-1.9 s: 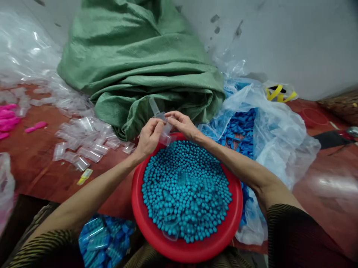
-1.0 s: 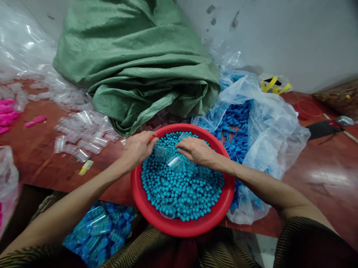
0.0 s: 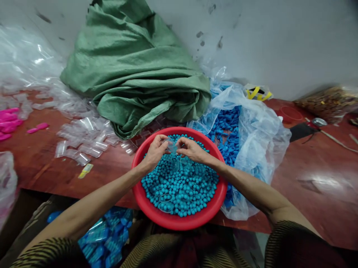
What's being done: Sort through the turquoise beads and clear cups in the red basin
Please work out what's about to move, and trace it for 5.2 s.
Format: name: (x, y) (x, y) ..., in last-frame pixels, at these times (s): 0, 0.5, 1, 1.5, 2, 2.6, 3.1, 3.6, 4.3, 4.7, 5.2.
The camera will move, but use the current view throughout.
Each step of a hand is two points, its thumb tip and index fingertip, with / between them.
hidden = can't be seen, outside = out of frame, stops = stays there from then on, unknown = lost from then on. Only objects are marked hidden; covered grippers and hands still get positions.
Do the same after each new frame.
stack of clear plastic cups: (171, 146) (166, 138) (175, 149) (171, 139) (157, 147) (166, 139) (167, 144) (169, 139) (172, 144) (181, 146) (184, 143)
left hand: (170, 141)/(168, 140) (171, 138)/(168, 133) (177, 155)/(178, 147) (178, 147)/(176, 132) (164, 145)/(159, 138) (174, 144)/(169, 134) (172, 139)/(167, 134) (163, 123)/(172, 132) (174, 142)/(170, 136) (176, 138)/(183, 138) (178, 131)/(187, 138)
right hand: (175, 151)/(177, 147) (184, 146)/(178, 144) (188, 152)/(185, 149) (176, 136)/(168, 135) (169, 151)/(166, 153) (179, 143)/(177, 141) (172, 145)/(172, 141) (162, 150)/(166, 130) (170, 158)/(170, 141) (178, 156)/(174, 140) (183, 152)/(180, 139)

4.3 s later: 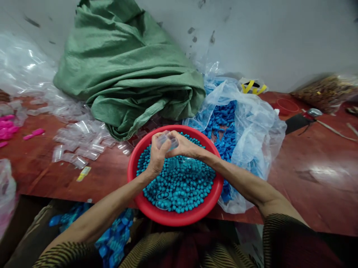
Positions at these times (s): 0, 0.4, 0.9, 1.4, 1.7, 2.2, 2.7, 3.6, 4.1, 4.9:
stack of clear plastic cups: (167, 141) (176, 143) (180, 140) (178, 138) (169, 139) (170, 138) hidden hidden hidden hidden
handful of turquoise beads: hidden hidden hidden hidden hidden hidden (165, 142) (156, 157) hidden hidden
left hand: (168, 139)/(165, 134) (170, 135)/(177, 135) (172, 128)/(182, 135) (173, 144)/(175, 145) (158, 153)/(159, 149) (164, 151)/(161, 143) (168, 144)/(163, 133) (159, 164)/(158, 148) (154, 166)/(158, 161) (158, 171)/(154, 158)
right hand: (165, 155)/(164, 139) (173, 153)/(169, 137) (179, 149)/(175, 136) unknown

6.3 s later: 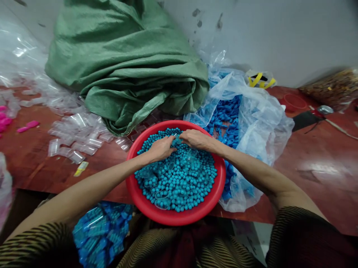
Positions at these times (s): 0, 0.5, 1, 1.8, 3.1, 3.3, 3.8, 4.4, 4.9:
small stack of clear plastic cups: hidden hidden hidden hidden (177, 142) (177, 142) (179, 142) (173, 142) (168, 142)
left hand: (174, 148)/(175, 140) (181, 145)/(177, 140) (172, 143)/(171, 139) (169, 138)/(168, 137) (173, 139)/(175, 140) (172, 141)/(173, 139) (174, 141)/(174, 141) (176, 128)/(176, 137) (171, 127)/(171, 135)
right hand: (182, 143)/(181, 143) (191, 148)/(188, 146) (193, 157)/(191, 151) (180, 135)/(183, 136) (178, 142)/(183, 138) (174, 146)/(178, 141) (181, 147)/(183, 133) (176, 141)/(173, 138) (169, 156)/(166, 137)

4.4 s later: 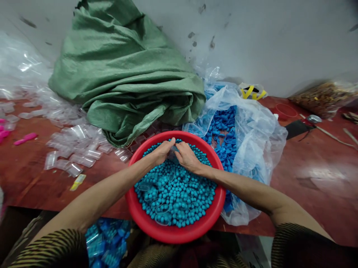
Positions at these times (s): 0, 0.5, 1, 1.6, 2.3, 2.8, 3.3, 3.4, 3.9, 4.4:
left hand: (176, 138)/(176, 147) (171, 137)/(171, 145) (174, 139)/(171, 143) (170, 134)/(172, 138) (174, 139)/(174, 141) (179, 144)/(177, 143) (165, 146)/(166, 145) (165, 149)/(165, 147) (172, 155)/(168, 142) (164, 162)/(164, 148)
right hand: (175, 151)/(173, 148) (169, 166)/(165, 148) (177, 160)/(167, 148) (174, 150)/(173, 146) (177, 158)/(175, 148) (170, 163)/(169, 148) (187, 149)/(184, 148) (182, 151)/(181, 154) (171, 158)/(165, 156) (162, 170)/(156, 154)

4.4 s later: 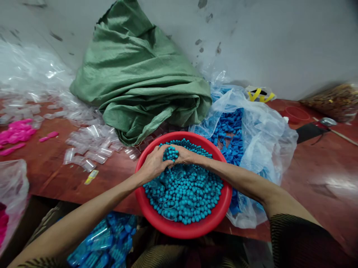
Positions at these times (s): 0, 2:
left hand: (171, 161)/(170, 147) (162, 158)/(163, 155)

